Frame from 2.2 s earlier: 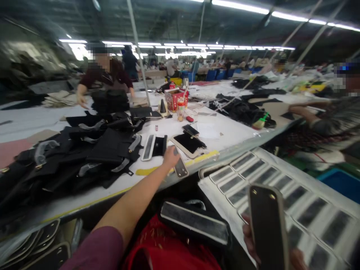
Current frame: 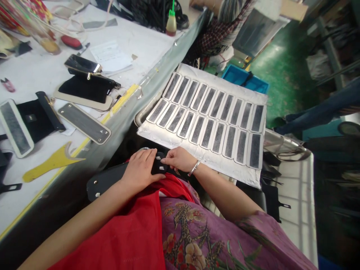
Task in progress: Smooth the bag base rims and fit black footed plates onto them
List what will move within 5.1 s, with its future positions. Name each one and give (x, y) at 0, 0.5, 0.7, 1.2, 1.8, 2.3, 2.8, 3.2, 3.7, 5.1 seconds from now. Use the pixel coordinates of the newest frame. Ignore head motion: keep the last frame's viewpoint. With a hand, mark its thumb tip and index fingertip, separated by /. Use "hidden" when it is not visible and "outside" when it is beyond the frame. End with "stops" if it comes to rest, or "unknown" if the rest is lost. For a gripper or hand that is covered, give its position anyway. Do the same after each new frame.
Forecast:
black bag body with beige base rim: (132, 176) (132, 175) (131, 174) (124, 174) (116, 174) (114, 174) (115, 176) (119, 177) (124, 175) (109, 176)
black footed base plate: (127, 178) (128, 177) (129, 176) (126, 174) (120, 175) (119, 174) (120, 176) (122, 175) (124, 176) (111, 176)
left hand: (163, 175)/(158, 151) (164, 171)/(159, 152) (163, 171)/(160, 153) (144, 171)/(133, 149) (84, 186)/(88, 192) (85, 186)/(86, 194) (86, 187)/(85, 194) (86, 189)/(82, 196) (161, 176)/(158, 154) (73, 191)/(79, 197)
right hand: (162, 161)/(168, 165) (162, 160)/(169, 165) (163, 160)/(169, 165) (157, 159)/(166, 165) (148, 161)/(162, 166) (148, 162)/(161, 166) (148, 164)/(161, 166) (153, 162)/(163, 166) (160, 162)/(167, 165) (114, 182)/(111, 156)

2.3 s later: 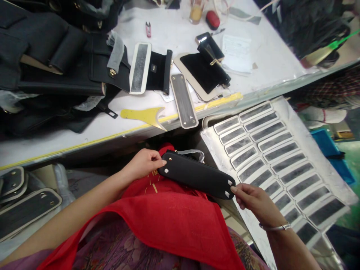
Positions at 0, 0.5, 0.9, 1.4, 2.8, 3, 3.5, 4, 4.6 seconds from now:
left hand: (167, 162)/(161, 167) (165, 163)/(158, 166) (164, 165)/(156, 166) (226, 205)/(237, 183) (161, 162)/(156, 167) (165, 164)/(160, 169) (162, 162)/(158, 167) (160, 163)/(155, 167) (164, 159)/(156, 160)
right hand: (230, 187)/(238, 200) (229, 188)/(237, 199) (230, 188)/(237, 200) (235, 192)/(239, 201) (201, 185)/(211, 159) (164, 183)/(173, 152) (162, 179)/(169, 151) stops

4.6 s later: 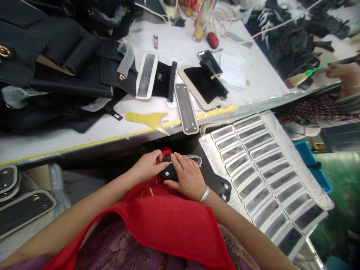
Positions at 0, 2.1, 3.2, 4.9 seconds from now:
black bag body with beige base rim: (195, 176) (198, 180) (207, 185) (207, 194)
black footed base plate: (195, 178) (198, 180) (206, 186) (207, 185)
left hand: (167, 163)/(160, 164) (202, 171)/(196, 167) (225, 188)/(216, 178) (223, 216)/(235, 174)
right hand: (166, 182)/(171, 156) (213, 177)/(214, 180) (235, 197)/(229, 184) (235, 188)/(226, 183)

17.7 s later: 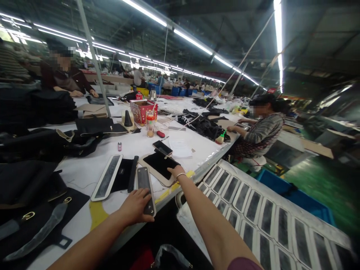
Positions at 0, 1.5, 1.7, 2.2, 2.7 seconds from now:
black lining with white-edged base: (115, 176) hidden (192, 223) (187, 253) (168, 248)
left hand: (151, 220)/(152, 197) (166, 189)/(150, 173) (184, 235)/(181, 214) outside outside

